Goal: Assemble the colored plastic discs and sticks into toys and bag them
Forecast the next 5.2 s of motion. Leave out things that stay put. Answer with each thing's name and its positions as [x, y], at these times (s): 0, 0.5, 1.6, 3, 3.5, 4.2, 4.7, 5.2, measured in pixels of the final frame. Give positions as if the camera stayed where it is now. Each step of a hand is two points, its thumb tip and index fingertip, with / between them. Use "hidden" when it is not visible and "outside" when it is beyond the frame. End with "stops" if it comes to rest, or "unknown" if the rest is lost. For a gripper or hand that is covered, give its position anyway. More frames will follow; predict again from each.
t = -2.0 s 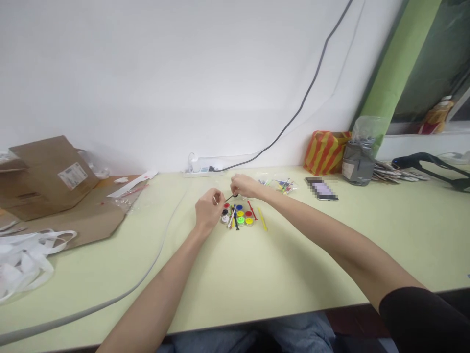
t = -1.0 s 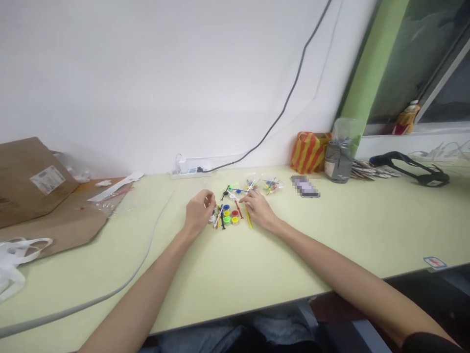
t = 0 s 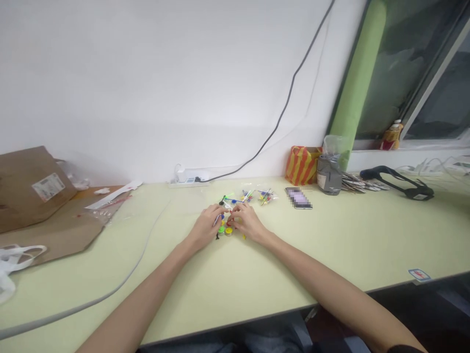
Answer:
red plastic disc: [230, 223] [230, 227] [226, 212] [229, 215] [228, 212] [230, 214] [236, 209] [231, 213]
red plastic stick: [234, 220] [235, 220] [229, 214] [227, 211] [228, 212] [230, 213] [237, 205] [235, 209]
left hand: [221, 216]/[231, 213] [234, 225]/[234, 214] [227, 215]/[227, 214] [232, 219]/[229, 220] [231, 216]/[229, 217] [232, 217]/[231, 218] stops
right hand: [230, 222]/[229, 223] [230, 213]/[231, 215] [234, 219]/[232, 223] [230, 214]/[232, 214] [231, 212]/[230, 211] [233, 213]/[232, 213] [236, 207]/[237, 206] [232, 213]/[238, 211]

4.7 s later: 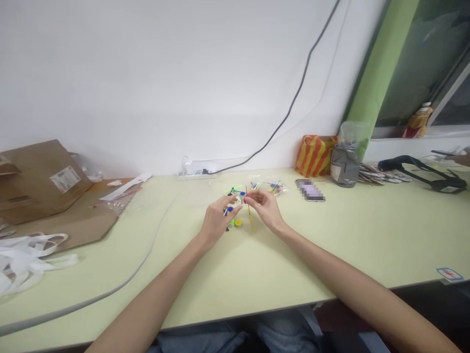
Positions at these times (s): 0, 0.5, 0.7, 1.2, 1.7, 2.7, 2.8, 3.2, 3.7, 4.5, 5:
left hand: [242, 208]/[241, 199] [245, 210]/[247, 201] [244, 210]/[248, 202] [240, 210]/[244, 202] [238, 209]/[241, 199] [224, 204]/[229, 186] [224, 205]/[230, 187] [224, 205]/[230, 187] [225, 205]/[231, 187] [219, 207]/[232, 196] [241, 225]/[242, 223]
right hand: [245, 199]/[246, 198] [242, 205]/[247, 203] [242, 207]/[247, 207] [239, 205]/[244, 207] [239, 205]/[242, 206] [257, 200]/[253, 202] [257, 200]/[252, 202] [254, 202]/[248, 202] [248, 200]/[242, 197] [256, 204]/[250, 201] [251, 217]/[256, 218]

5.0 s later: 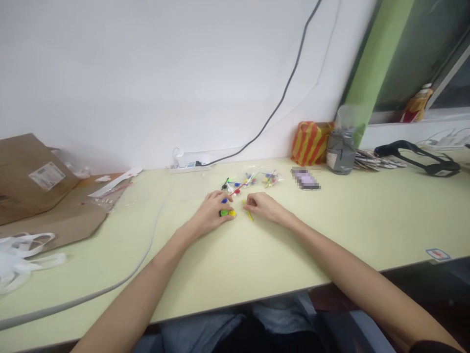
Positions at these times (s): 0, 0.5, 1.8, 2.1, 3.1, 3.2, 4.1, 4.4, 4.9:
yellow plastic disc: [232, 213] [229, 198] [233, 199] [251, 199] [245, 194] stops
yellow plastic stick: [250, 213] [238, 191] [228, 198] [255, 196] [247, 193] stops
left hand: [235, 217]/[236, 215] [234, 202]/[233, 194] [236, 201]/[234, 191] [227, 199]/[229, 184] [219, 198]/[224, 182] stops
right hand: [245, 209]/[250, 209] [238, 193]/[238, 193] [236, 201]/[232, 200] [253, 195]/[249, 197] [249, 194]/[245, 192] [247, 195]/[243, 194] [251, 198]/[240, 196] [257, 196]/[249, 189] [258, 199]/[251, 191]

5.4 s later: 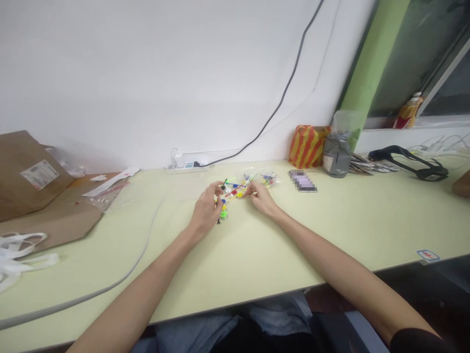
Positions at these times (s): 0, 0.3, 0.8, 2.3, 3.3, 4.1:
blue plastic disc: [223, 201] [223, 201] [223, 201] [202, 187] [229, 200] [232, 201]
blue plastic stick: hidden hidden hidden hidden [236, 179] [227, 197]
left hand: [219, 199]/[225, 184] [207, 201]/[220, 188] [200, 204]/[214, 196] [210, 188]/[207, 185] [236, 204]/[233, 200] [238, 207]/[236, 205]
right hand: [255, 200]/[248, 194] [256, 197]/[248, 194] [224, 204]/[220, 203] [218, 203]/[216, 201] [247, 184]/[246, 187] [232, 195]/[238, 201]

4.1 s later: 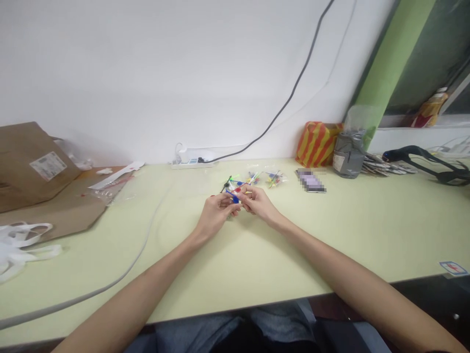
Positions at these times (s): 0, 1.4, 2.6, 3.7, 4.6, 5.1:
blue plastic disc: [236, 199] [230, 198] [229, 228] stops
blue plastic stick: [231, 194] [224, 200] [226, 229] stops
clear plastic bag: hidden hidden [201, 173] [232, 188] [231, 197] [236, 208]
left hand: [243, 206]/[241, 203] [231, 198]/[234, 191] [194, 185]/[205, 178] [222, 189]/[228, 183] [214, 194]/[233, 174] [225, 208]/[247, 186]
right hand: [236, 193]/[242, 199] [235, 198]/[232, 199] [250, 189]/[245, 190] [232, 202]/[221, 199] [236, 207]/[216, 205] [231, 216]/[219, 219]

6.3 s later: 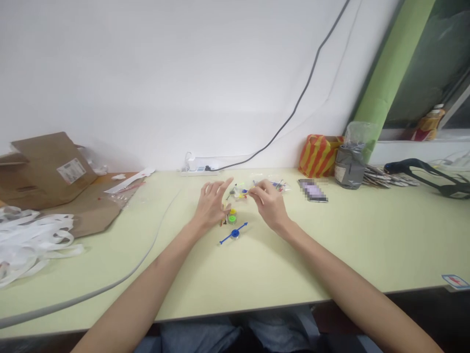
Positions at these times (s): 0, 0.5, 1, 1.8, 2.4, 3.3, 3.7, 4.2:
red plastic disc: [242, 197] [242, 197] [242, 197] [237, 159] [237, 188] [231, 186] [220, 188] [230, 192]
red plastic stick: [242, 198] [242, 198] [242, 198] [236, 159] [237, 186] [230, 183] [218, 185] [229, 189]
yellow plastic disc: [242, 197] [227, 201] [213, 192] [224, 201] [230, 204] [227, 195] [219, 194] [226, 202]
yellow plastic stick: [244, 196] [228, 198] [214, 190] [226, 201] [228, 205] [224, 198] [223, 192] [226, 203]
clear plastic bag: [232, 193] [238, 194] [212, 169] [224, 185] [232, 193] [226, 190] [221, 189] [228, 195]
blue disc-and-stick toy: [244, 191] [244, 191] [244, 191] [244, 191] [244, 191] [244, 191] [245, 190] [253, 142]
left hand: [228, 204]/[233, 180] [229, 201]/[228, 177] [221, 189]/[216, 182] [237, 204]/[235, 195] [243, 206]/[239, 190] [237, 197]/[236, 189] [229, 193]/[226, 191] [238, 204]/[235, 191]
right hand: [253, 193]/[249, 196] [242, 202]/[239, 204] [253, 196]/[247, 192] [244, 143]/[236, 149] [237, 173]/[234, 174] [230, 149]/[226, 146] [248, 196]/[249, 193] [264, 140]/[258, 142]

